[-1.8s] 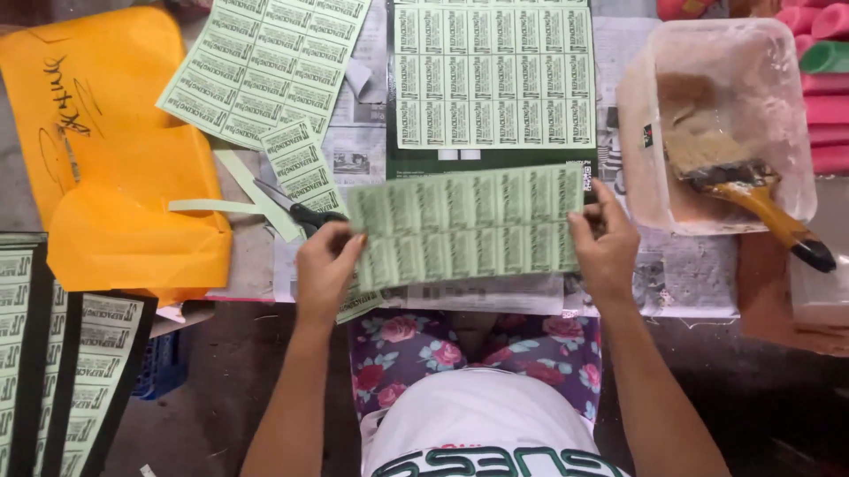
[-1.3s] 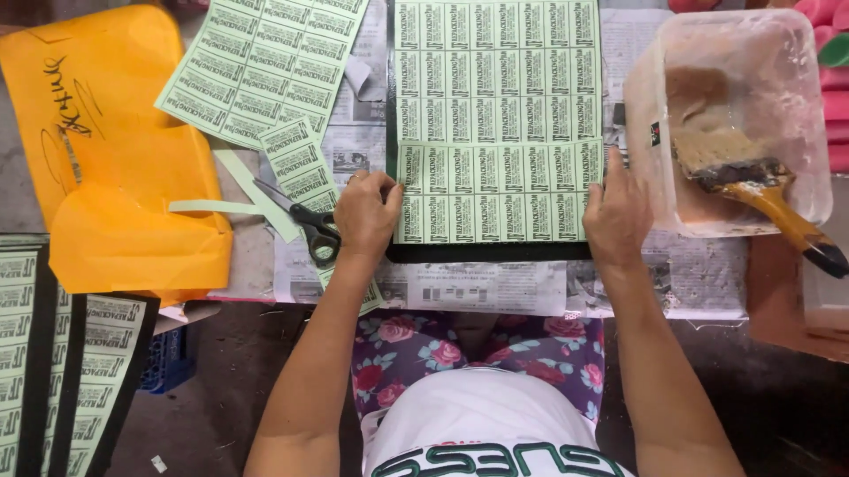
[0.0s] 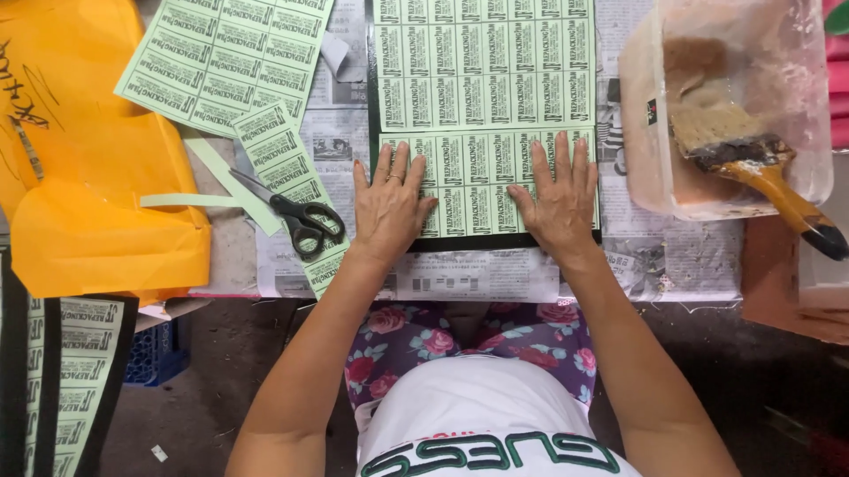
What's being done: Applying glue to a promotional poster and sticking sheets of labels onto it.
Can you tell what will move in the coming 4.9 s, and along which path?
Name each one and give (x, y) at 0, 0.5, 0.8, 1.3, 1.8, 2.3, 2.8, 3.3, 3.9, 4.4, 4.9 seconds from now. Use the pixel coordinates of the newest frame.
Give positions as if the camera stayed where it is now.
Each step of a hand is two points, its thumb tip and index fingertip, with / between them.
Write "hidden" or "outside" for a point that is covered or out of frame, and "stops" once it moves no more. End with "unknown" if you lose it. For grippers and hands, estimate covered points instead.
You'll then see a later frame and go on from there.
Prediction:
dark poster covered with green labels: (484, 106) (484, 106) (484, 106) (484, 106) (484, 106) (484, 106) (484, 106) (486, 70) (369, 105) hidden hidden
short two-row green label sheet: (488, 183) (488, 183) (488, 183) (488, 183) (488, 183) (488, 183) (488, 183) (492, 179) (422, 227) hidden hidden
left hand: (436, 200)/(422, 158) (435, 201)/(422, 157) (434, 201)/(421, 157) (392, 232)/(399, 168) (357, 202)/(344, 163) (328, 245)/(314, 211) (347, 224)/(365, 218) (408, 74)/(403, 67) (229, 142)/(202, 102) unknown
right hand: (507, 186)/(535, 146) (508, 185)/(536, 145) (508, 185)/(535, 145) (509, 187)/(537, 145) (417, 258)/(416, 218) (425, 253)/(414, 220) (428, 242)/(421, 205) (559, 249)/(543, 261) (530, 262)/(539, 273) (461, 282)/(450, 237) (780, 210)/(813, 174)

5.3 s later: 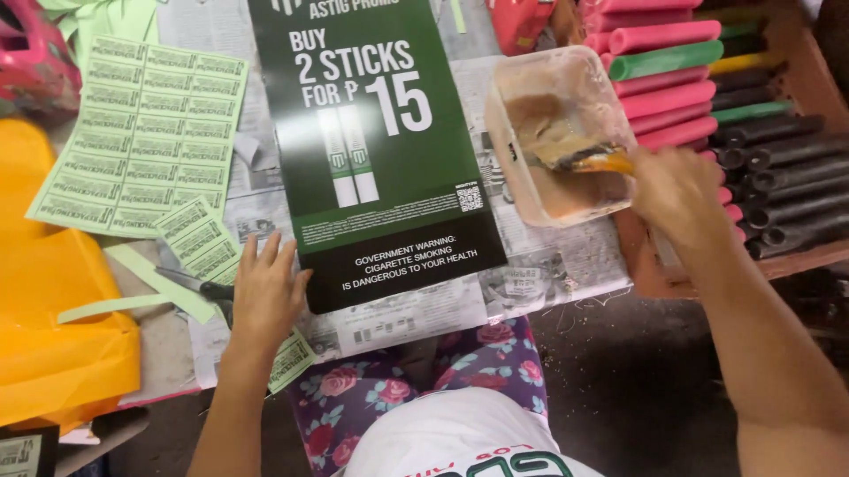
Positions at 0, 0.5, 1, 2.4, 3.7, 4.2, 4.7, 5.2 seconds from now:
wide paintbrush with orange handle: (600, 159) (581, 162) (583, 163) (343, 59) outside (377, 96) outside outside
left hand: (305, 272)/(289, 240) (314, 280)/(294, 219) (317, 275)/(297, 216) (320, 273)/(299, 211) (327, 277)/(302, 212) (322, 273)/(301, 208) (320, 282)/(300, 215) (321, 281)/(299, 214)
right hand: (645, 173)/(638, 166) (616, 179)/(618, 191) (620, 167)/(601, 161) (375, 69)/(365, 67) (308, 11)/(308, 15) (417, 123)/(392, 86) outside outside

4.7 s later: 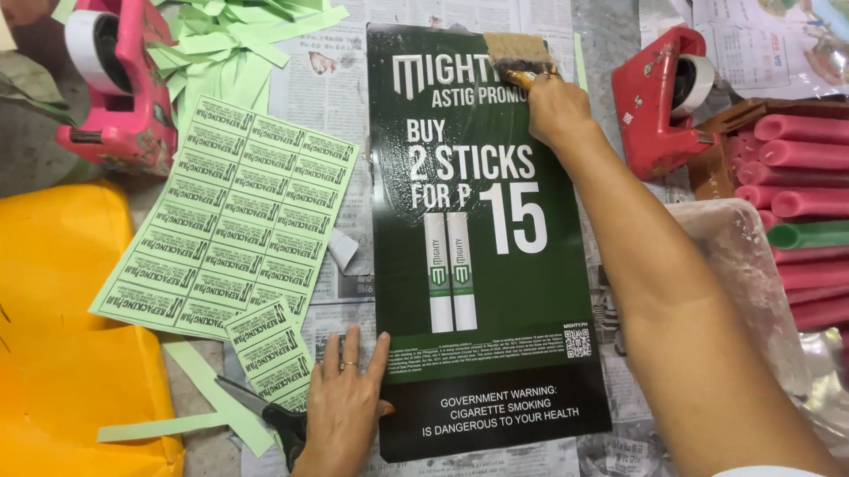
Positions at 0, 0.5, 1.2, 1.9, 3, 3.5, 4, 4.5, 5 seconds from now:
wide paintbrush with orange handle: (525, 72) (488, 72) (541, 150) (569, 379) (443, 233) (527, 313) (586, 423) (733, 351) (731, 372)
left hand: (388, 411)/(383, 335) (389, 410)/(382, 333) (387, 408)/(381, 329) (386, 400)/(379, 329) (408, 441)/(400, 395) (410, 445)/(399, 397) (412, 452)/(397, 403) stops
right hand: (545, 113)/(543, 97) (516, 109)/(504, 88) (574, 190)/(562, 159) (607, 443)/(588, 391) (468, 268)/(463, 256) (561, 344)/(550, 317) outside/(611, 422) (763, 404)/(742, 379) (780, 424)/(732, 392)

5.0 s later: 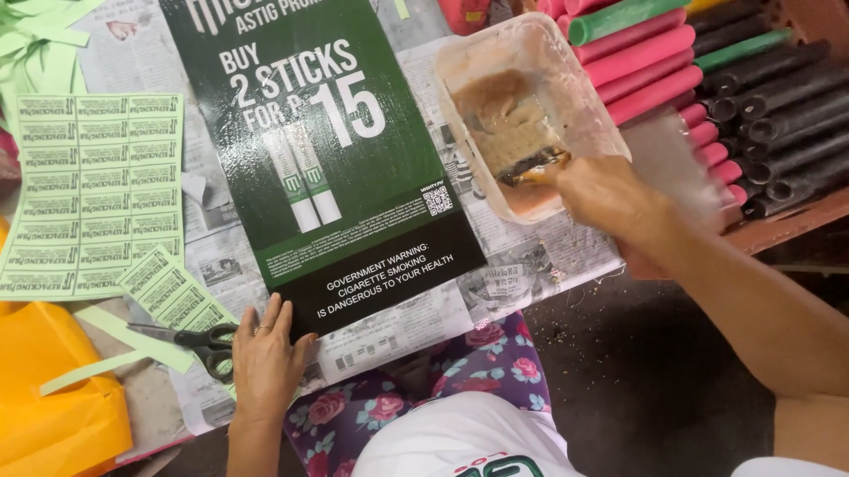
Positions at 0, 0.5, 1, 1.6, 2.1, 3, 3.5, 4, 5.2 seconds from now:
wide paintbrush with orange handle: (537, 164) (611, 124) (391, 210) (422, 240) (373, 242) (358, 279) (445, 212) (464, 265) (423, 325)
left hand: (311, 335)/(284, 301) (293, 326)/(282, 307) (299, 344)/(281, 323) (298, 345)/(279, 325) (300, 344)/(277, 325) (281, 344)/(277, 341) (289, 342)/(276, 327) stops
right hand: (580, 191)/(547, 183) (652, 174)/(629, 140) (413, 251)/(390, 230) (448, 273)/(416, 257) (393, 272)/(365, 261) (374, 290)/(347, 293) (465, 258)/(446, 238) (482, 304)/(464, 282) (445, 368)/(422, 335)

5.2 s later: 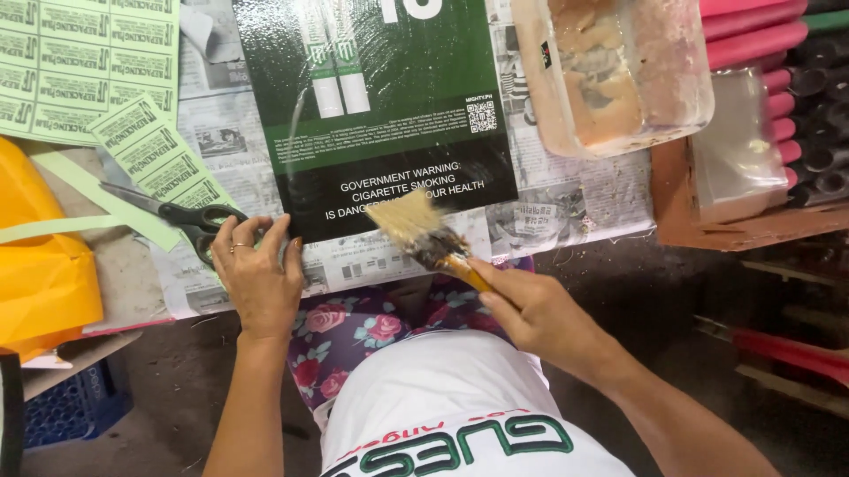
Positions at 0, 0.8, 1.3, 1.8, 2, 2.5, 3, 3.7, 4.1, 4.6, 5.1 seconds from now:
wide paintbrush with orange handle: (444, 252) (545, 161) (620, 94) stops
full green label sheet: (82, 56) (82, 56) (82, 56) (23, 2) outside outside outside outside outside outside outside
left hand: (295, 241)/(285, 223) (202, 251)/(192, 232) outside outside outside unknown

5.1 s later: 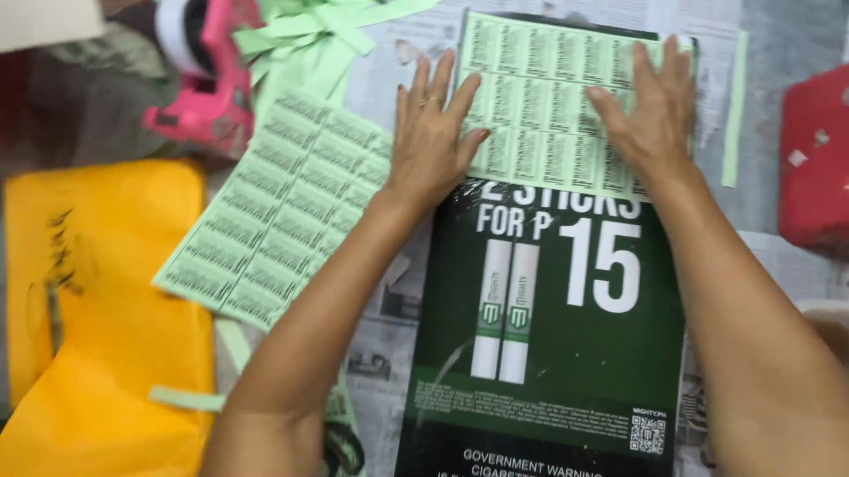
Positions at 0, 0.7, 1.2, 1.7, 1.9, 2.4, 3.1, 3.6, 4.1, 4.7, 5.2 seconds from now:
full green label sheet: (281, 212) (303, 204) (284, 214) (230, 248) (254, 250) (262, 237) (193, 303) (171, 353) (164, 368) (510, 303) (553, 272)
left hand: (486, 131)/(477, 73) (187, 269)/(156, 285) (99, 240)/(112, 254) (87, 192)/(101, 219) (65, 207)/(108, 219) (209, 380)/(137, 332) (69, 360)/(78, 349) outside outside (400, 304)/(404, 281) (462, 251)/(443, 224)
right hand: (593, 88)/(639, 41) outside/(514, 435) outside (264, 416)/(281, 342) (319, 316)/(294, 289) (322, 294)/(307, 285) (275, 384)/(272, 334) (407, 309)/(398, 269) (426, 201)/(460, 164) (668, 313)/(699, 263) (691, 293)/(712, 245)

